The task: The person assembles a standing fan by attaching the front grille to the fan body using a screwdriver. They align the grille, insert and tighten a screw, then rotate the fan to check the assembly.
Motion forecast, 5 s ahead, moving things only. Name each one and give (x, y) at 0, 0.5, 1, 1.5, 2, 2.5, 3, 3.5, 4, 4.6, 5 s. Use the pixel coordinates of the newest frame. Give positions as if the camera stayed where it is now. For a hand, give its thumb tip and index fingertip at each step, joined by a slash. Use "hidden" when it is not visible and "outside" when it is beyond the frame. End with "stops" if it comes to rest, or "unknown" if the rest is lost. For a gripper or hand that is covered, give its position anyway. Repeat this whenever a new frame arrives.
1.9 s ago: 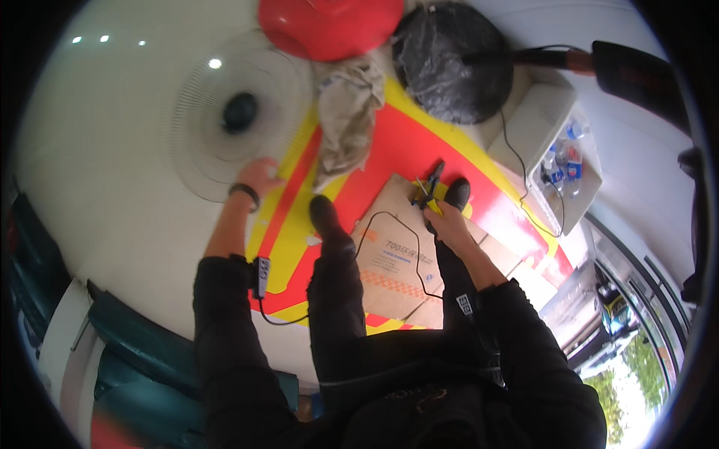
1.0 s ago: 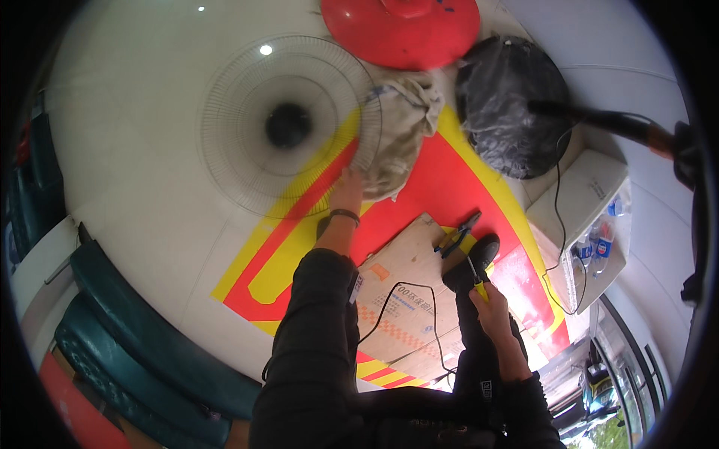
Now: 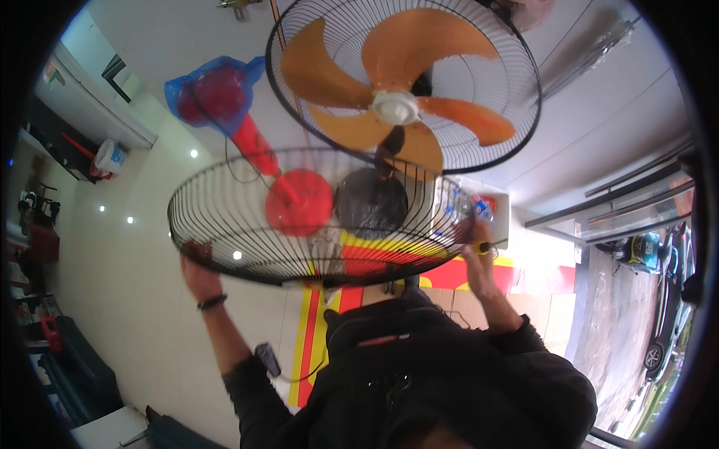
black wire front fan grille: (320, 224) (397, 144) (395, 109) (403, 89) (408, 81) (405, 82) (397, 85) (400, 82) (394, 94) (404, 82) (396, 90)
yellow-handled screwdriver: (484, 246) (556, 187) (537, 163) (539, 148) (541, 140) (538, 149) (531, 149) (538, 153) (540, 157) (538, 164) (526, 173)
left hand: (184, 252)/(187, 239) (215, 168)/(234, 152) (261, 113)/(257, 103) (256, 97)/(256, 88) (247, 75)/(260, 71) (251, 71)/(262, 70) (258, 84)/(250, 82) (263, 82)/(256, 88) (267, 77)/(267, 75) (249, 74)/(247, 67) (233, 80)/(233, 69)
right hand: (459, 246)/(464, 216) (531, 182)/(538, 154) (521, 149)/(542, 128) (520, 137)/(540, 111) (524, 123)/(537, 106) (516, 136)/(535, 113) (506, 144)/(527, 110) (511, 144)/(526, 116) (520, 147)/(522, 130) (521, 147)/(525, 139) (513, 153)/(518, 146)

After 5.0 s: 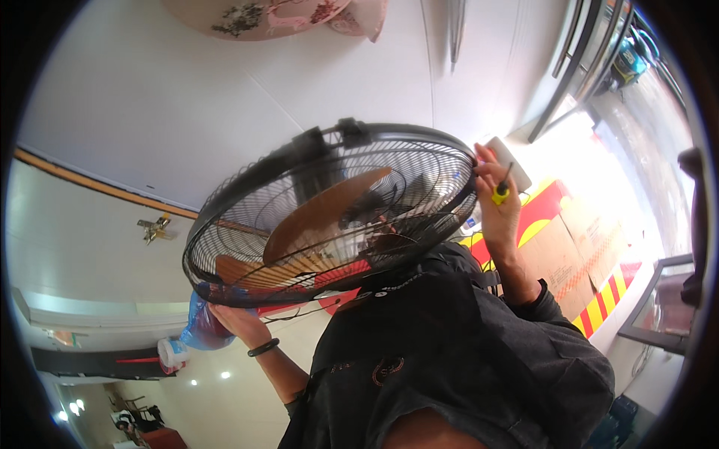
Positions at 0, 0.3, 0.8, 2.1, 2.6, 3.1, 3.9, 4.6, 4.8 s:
black wire front fan grille: (334, 224) (332, 217) (328, 210) (340, 221) (337, 219) (335, 214) (333, 201) (341, 213) (335, 223)
yellow-handled screwdriver: (502, 190) (502, 176) (514, 164) (505, 170) (488, 183) (491, 182) (488, 175) (519, 144) (461, 175)
black standing fan with orange blades: (346, 213) (341, 208) (340, 211) (350, 210) (347, 207) (342, 207) (348, 200) (355, 201) (343, 209)
left hand: (219, 305)/(210, 290) (217, 300)/(213, 283) (229, 294)/(221, 273) (224, 287)/(214, 277) (220, 285)/(216, 275) (216, 297)/(214, 281) (229, 300)/(218, 283) (236, 296)/(219, 277) (237, 304)/(219, 286)
right hand: (477, 178)/(476, 168) (477, 171)/(477, 159) (489, 155)/(488, 138) (478, 173)/(472, 153) (471, 187)/(468, 155) (466, 194)/(469, 162) (469, 183)/(469, 153) (472, 147)/(459, 100) (419, 146)/(387, 125)

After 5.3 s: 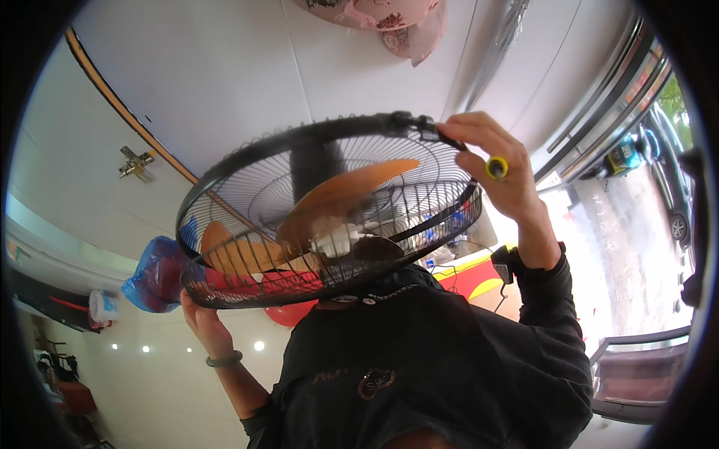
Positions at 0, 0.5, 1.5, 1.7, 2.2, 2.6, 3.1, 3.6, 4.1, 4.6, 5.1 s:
black wire front fan grille: (331, 249) (332, 291) (385, 354) (396, 370) (369, 376) (438, 272) (470, 310) (458, 310) (402, 287) (362, 246) (327, 243)
yellow-handled screwdriver: (495, 167) (465, 194) (508, 259) (498, 307) (515, 318) (630, 249) (595, 272) (594, 267) (577, 235) (591, 187) (513, 214)
black standing fan with orange blades: (331, 211) (331, 216) (333, 228) (333, 228) (333, 228) (334, 223) (340, 225) (338, 221) stops
left hand: (204, 300)/(198, 282) (245, 327)/(240, 322) (286, 431)/(283, 424) (280, 435)/(275, 425) (275, 377)/(271, 367) (314, 279)/(314, 270) (333, 260)/(326, 253) (327, 258)/(320, 251) (331, 309)/(334, 293) (291, 279)/(293, 266) (274, 305)/(273, 289)
right hand: (449, 159)/(439, 130) (445, 154)/(447, 138) (467, 264)/(457, 234) (472, 318)/(458, 302) (479, 327)/(480, 326) (603, 252)/(602, 242) (570, 283)/(572, 277) (567, 283)/(565, 278) (551, 240)/(545, 243) (548, 191)/(543, 181) (455, 198)/(452, 176)

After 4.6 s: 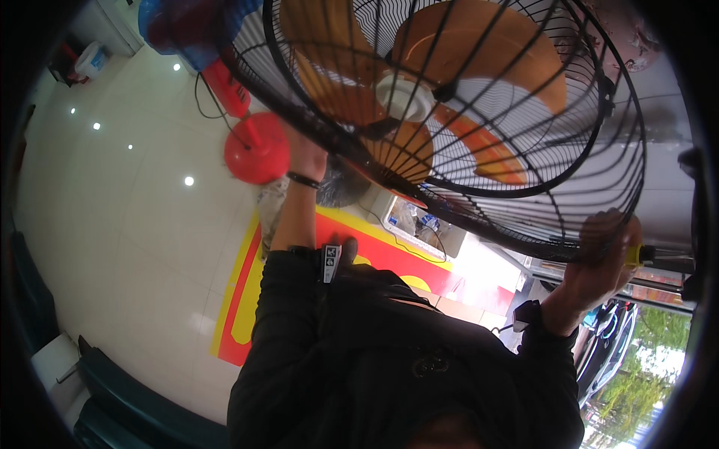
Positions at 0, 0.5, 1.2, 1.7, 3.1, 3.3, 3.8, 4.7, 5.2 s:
black wire front fan grille: (433, 129) (394, 101) (412, 75) (422, 80) (416, 74) (418, 73) (420, 74) (410, 80) (414, 85)
yellow-handled screwdriver: (645, 255) (596, 217) (587, 164) (610, 167) (515, 211) (517, 211) (511, 216) (505, 217) (512, 218)
left hand: (297, 119)/(307, 111) (260, 128)/(271, 115) (257, 111)/(291, 96) (272, 96)/(291, 86) (278, 64)/(291, 63) (276, 66)/(290, 63) (272, 63)/(292, 66) (271, 72)/(297, 72) (267, 85)/(295, 86)
right hand: (619, 229)/(617, 221) (572, 162)/(583, 147) (556, 121)/(593, 91) (574, 138)/(591, 103) (500, 201)/(509, 189) (504, 200)/(508, 190) (500, 205)/(508, 191) (500, 204)/(504, 193) (503, 203)/(503, 199)

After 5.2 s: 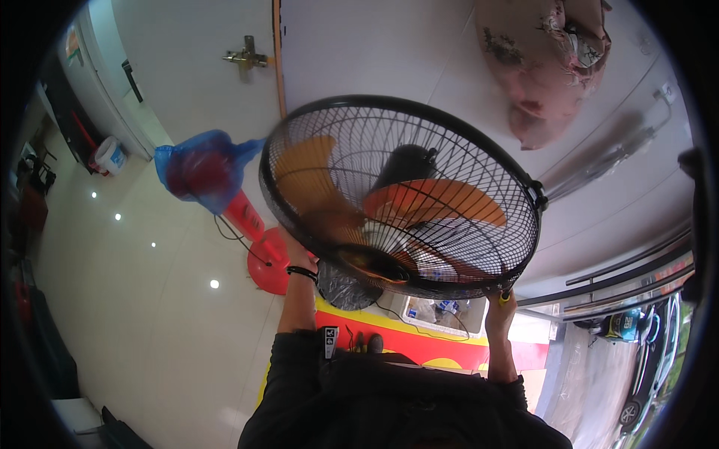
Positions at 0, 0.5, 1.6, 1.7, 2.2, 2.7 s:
black wire front fan grille: (395, 204) (396, 204) (394, 219) (396, 219) (390, 217) (370, 217)
yellow-handled screwdriver: (504, 295) (504, 294) (502, 315) (502, 316) (489, 319) (475, 312)
black standing fan with orange blades: (395, 211) (395, 212) (391, 219) (390, 219) (388, 217) (382, 218)
left hand: (275, 222)/(299, 217) (276, 223)/(302, 214) (280, 210)/(303, 210) (280, 208)/(303, 207) (277, 202)/(298, 211) (276, 199)/(304, 206)
right hand: (493, 285)/(494, 281) (494, 284)/(494, 280) (482, 305)/(495, 283) (482, 305)/(493, 285) (475, 305)/(479, 290) (468, 302)/(473, 286)

